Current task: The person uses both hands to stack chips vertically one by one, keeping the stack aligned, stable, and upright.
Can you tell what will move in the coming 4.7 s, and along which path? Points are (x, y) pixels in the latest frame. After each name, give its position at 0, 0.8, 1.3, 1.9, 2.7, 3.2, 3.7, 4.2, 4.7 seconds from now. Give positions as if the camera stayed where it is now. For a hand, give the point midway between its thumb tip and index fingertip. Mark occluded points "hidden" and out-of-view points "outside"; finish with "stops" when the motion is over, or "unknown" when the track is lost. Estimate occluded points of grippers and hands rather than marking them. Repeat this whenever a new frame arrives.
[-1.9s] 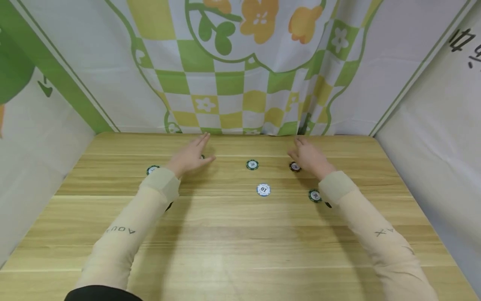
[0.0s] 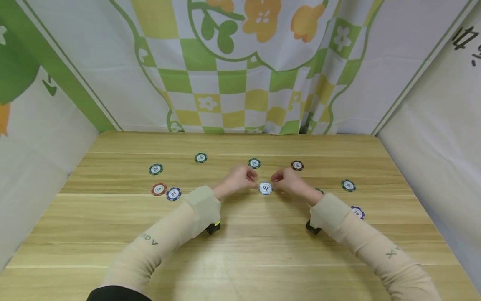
white and light blue 10 poker chip: (265, 188) (264, 190) (262, 197) (258, 206) (253, 217) stops
left hand: (251, 182) (256, 189) (253, 197) (249, 206) (244, 215) (244, 217) stops
right hand: (265, 182) (262, 187) (258, 193) (255, 203) (249, 213) (250, 211) (254, 193) (255, 174) (253, 164)

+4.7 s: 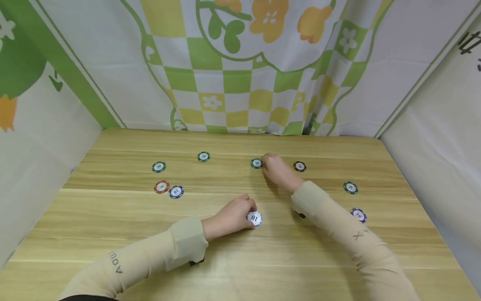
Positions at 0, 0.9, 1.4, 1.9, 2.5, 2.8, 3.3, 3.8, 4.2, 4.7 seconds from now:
green 20 poker chip: (257, 163) (257, 163) (258, 168) (261, 172) (272, 182) (272, 188) (272, 198) (267, 210) (261, 214) (258, 217)
right hand: (256, 164) (248, 164) (249, 167) (252, 173) (262, 180) (264, 182) (265, 192) (262, 202) (258, 207) (255, 210)

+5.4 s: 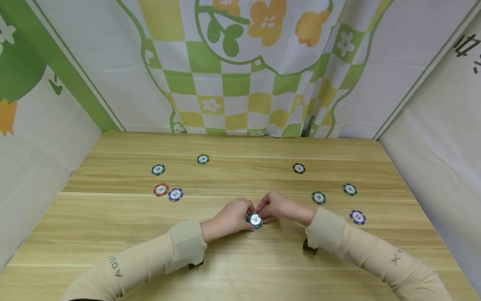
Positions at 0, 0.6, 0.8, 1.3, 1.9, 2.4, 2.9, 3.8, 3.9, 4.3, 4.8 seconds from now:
green 20 poker chip: (319, 197) (319, 197) (319, 197) (319, 197) (319, 197) (319, 197) (319, 197) (318, 197) (318, 197) (318, 199) (314, 207)
right hand: (252, 214) (252, 215) (252, 215) (254, 214) (272, 206) (288, 198) (301, 193) (306, 195) (306, 195) (306, 198) (304, 199)

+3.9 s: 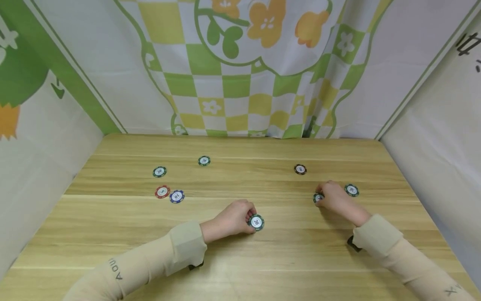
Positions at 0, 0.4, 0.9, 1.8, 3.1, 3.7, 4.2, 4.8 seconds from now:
green 20 poker chip: (319, 198) (319, 201) (315, 208) (294, 217) (265, 219) (258, 221) stops
right hand: (308, 196) (308, 199) (305, 200) (288, 210) (262, 213) (257, 213) (254, 214) (253, 215)

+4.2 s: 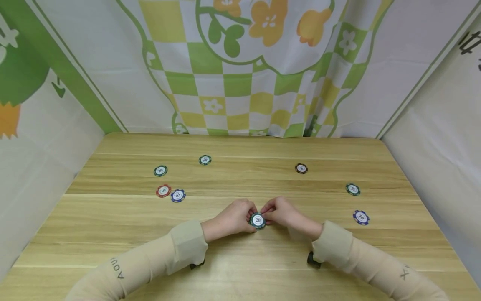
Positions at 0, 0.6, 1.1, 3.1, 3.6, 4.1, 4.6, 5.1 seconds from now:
black 100 poker chip: (301, 168) (301, 168) (301, 168) (298, 169) (298, 172) (300, 178) (299, 187) (290, 195)
right hand: (255, 213) (254, 214) (257, 211) (289, 168) (290, 173) (289, 179) (292, 180) (284, 189)

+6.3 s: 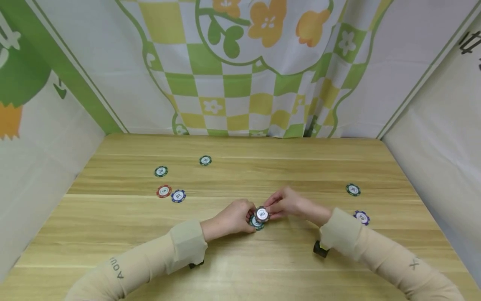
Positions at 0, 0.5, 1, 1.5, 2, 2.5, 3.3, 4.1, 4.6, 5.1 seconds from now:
right hand: (259, 208) (257, 212) (255, 213) (255, 214) (255, 213) (264, 210) (297, 209) (325, 206) (338, 207) (348, 212)

